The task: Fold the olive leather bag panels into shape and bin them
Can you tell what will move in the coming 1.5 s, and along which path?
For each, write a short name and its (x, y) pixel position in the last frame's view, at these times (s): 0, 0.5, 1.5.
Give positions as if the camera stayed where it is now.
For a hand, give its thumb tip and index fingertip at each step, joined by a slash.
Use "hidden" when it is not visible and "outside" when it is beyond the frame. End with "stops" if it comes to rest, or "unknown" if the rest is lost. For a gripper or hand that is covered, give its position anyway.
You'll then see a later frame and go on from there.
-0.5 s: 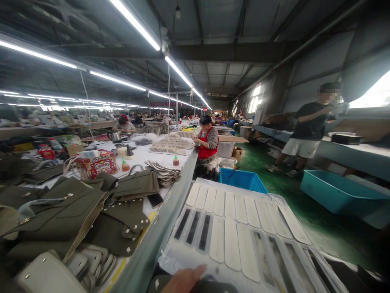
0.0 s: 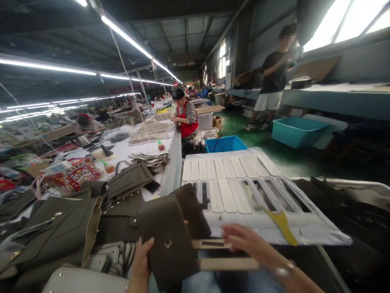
olive leather bag with studded base: (171, 238) (109, 286) outside
slotted wooden shaping frame: (224, 254) outside outside
left hand: (155, 234)/(155, 224) outside/(88, 268) outside/(235, 285)
right hand: (228, 241)/(222, 234) (125, 252)/(121, 257) outside/(255, 278)

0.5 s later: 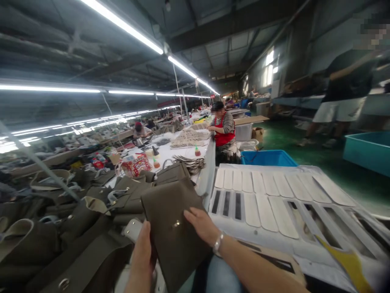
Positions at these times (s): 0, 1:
olive leather bag with studded base: (177, 230) (294, 292)
left hand: (157, 222)/(162, 217) (288, 284)/(274, 267)
right hand: (188, 212)/(182, 216) outside/(297, 268)

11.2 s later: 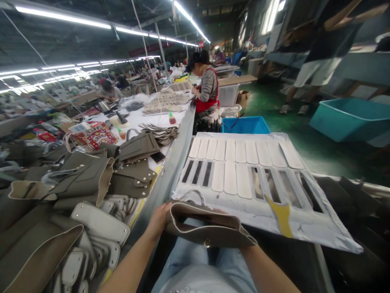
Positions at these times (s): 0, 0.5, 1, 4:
slotted wooden shaping frame: (204, 218) (210, 220) (208, 216) (191, 214)
olive leather bag shell with clasp: (210, 233) (210, 221) (207, 226) (190, 225)

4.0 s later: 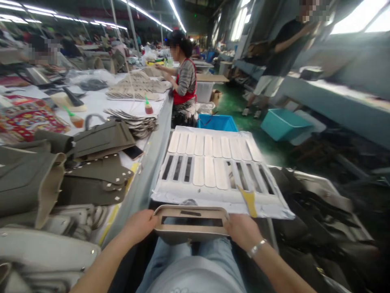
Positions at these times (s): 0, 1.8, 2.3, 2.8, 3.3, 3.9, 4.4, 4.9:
slotted wooden shaping frame: (191, 218) hidden hidden hidden (204, 224) hidden hidden hidden
olive leather bag shell with clasp: (191, 231) hidden hidden hidden (205, 235) (197, 243) (194, 238) (189, 240)
cream base insert with olive divider: (220, 173) (220, 173) (220, 173) (249, 160) (210, 172) (197, 211) (198, 212) (191, 225)
left hand: (158, 216)/(156, 224) (184, 200)/(187, 184) (185, 200)/(190, 184) (195, 177)/(191, 165) (190, 168)/(182, 171) (167, 214)/(169, 211) (161, 219)/(157, 212) (161, 215)/(163, 210)
right hand: (231, 221)/(235, 230) (223, 173)/(226, 175) (223, 168)/(222, 173) (253, 155)/(247, 160) (234, 173)/(227, 153) (223, 222)/(211, 197) (211, 227)/(201, 207) (212, 240)/(198, 219)

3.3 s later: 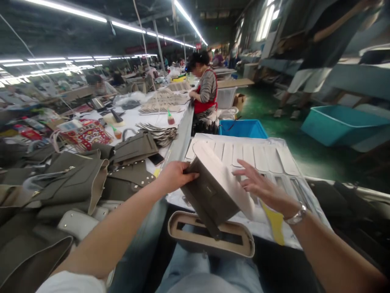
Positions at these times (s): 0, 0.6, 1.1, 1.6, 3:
olive leather bag shell with clasp: (210, 244) (204, 253) (203, 247) (198, 249) (198, 244)
cream base insert with olive divider: (218, 181) (206, 218) (207, 221) (201, 233) (197, 231)
left hand: (198, 175)/(191, 178) (177, 218)/(179, 216) (172, 223)/(169, 216) (172, 219)/(175, 215) (176, 224)/(180, 218)
right hand: (243, 183)/(238, 161) (234, 236)/(220, 207) (222, 239)/(210, 216) (224, 254)/(208, 228) (214, 252)/(200, 222)

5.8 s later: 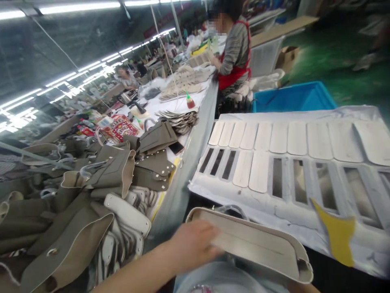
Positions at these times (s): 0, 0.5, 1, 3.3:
olive leather bag shell with clasp: (247, 256) (228, 247) (231, 247) (224, 243)
cream base insert with olive divider: (249, 243) (228, 231) (232, 231) (224, 231)
left hand: (216, 242)/(215, 230) (191, 217)/(187, 227) (191, 213)/(187, 221) (260, 290)/(260, 256)

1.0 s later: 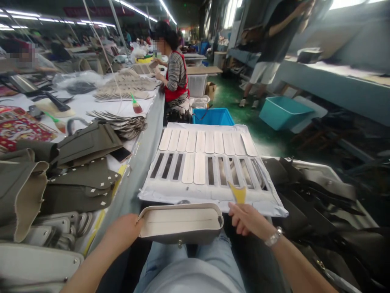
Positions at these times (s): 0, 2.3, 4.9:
left hand: (141, 218)/(137, 230) (201, 251)/(200, 227) (140, 211)/(135, 232)
right hand: (224, 209)/(225, 221) (219, 219)/(220, 227) (225, 227)/(221, 231)

